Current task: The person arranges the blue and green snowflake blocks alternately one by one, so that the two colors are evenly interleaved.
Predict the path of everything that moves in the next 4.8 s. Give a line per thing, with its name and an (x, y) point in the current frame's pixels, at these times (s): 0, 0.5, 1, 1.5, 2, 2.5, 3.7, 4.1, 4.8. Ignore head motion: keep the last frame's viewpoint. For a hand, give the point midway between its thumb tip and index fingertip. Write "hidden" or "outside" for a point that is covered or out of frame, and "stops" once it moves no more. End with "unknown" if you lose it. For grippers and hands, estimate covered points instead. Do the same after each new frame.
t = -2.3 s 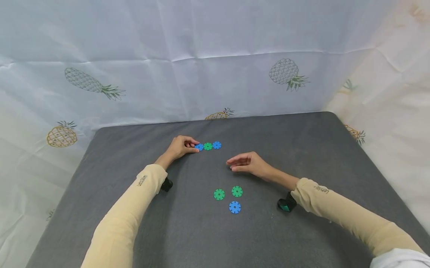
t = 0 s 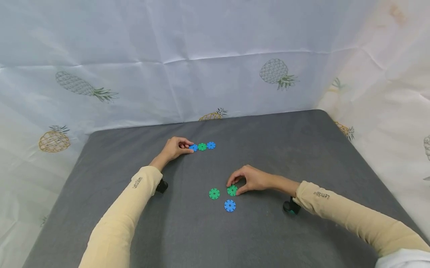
green snowflake block: (232, 191) (234, 189) (235, 189) (235, 187) (234, 185) (234, 181) (225, 146) (224, 145) (222, 144)
right hand: (232, 194) (231, 194) (232, 194) (232, 192) (233, 189) (233, 185) (224, 147) (223, 145) (220, 144)

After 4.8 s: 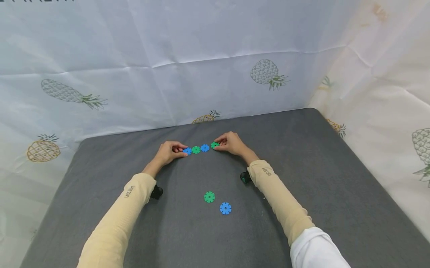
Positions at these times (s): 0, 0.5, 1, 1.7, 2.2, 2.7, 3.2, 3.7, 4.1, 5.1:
right hand: (214, 146) (214, 146) (213, 146) (213, 147) (213, 147) (215, 143) (219, 148) (220, 168) (220, 185) (226, 210)

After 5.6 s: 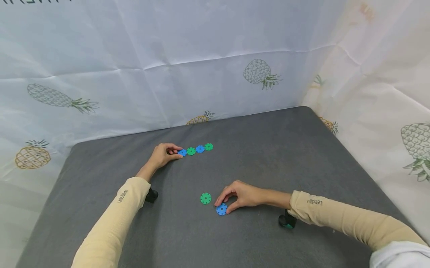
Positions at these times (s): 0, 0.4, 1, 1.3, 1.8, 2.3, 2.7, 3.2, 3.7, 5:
blue snowflake block: (222, 209) (222, 209) (223, 208) (223, 207) (223, 201) (223, 185) (223, 173) (221, 160) (221, 150) (220, 142)
right hand: (221, 213) (221, 213) (221, 214) (221, 212) (220, 206) (222, 187) (222, 175) (220, 161) (221, 150) (218, 141)

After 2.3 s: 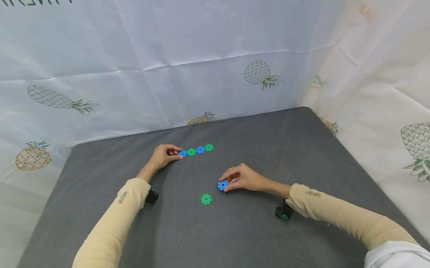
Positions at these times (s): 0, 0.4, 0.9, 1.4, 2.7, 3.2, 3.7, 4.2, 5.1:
blue snowflake block: (223, 185) (223, 174) (221, 160) (221, 151) (220, 142) stops
right hand: (222, 188) (222, 175) (221, 162) (221, 151) (218, 142) stops

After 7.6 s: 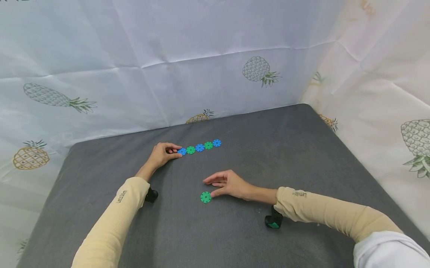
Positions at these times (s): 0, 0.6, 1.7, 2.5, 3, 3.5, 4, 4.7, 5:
green snowflake block: (206, 197) (206, 197) (208, 190) (218, 165) (226, 152) (230, 144) (229, 139) stops
right hand: (206, 192) (204, 199) (206, 193) (217, 166) (225, 152) (230, 144) (228, 139) stops

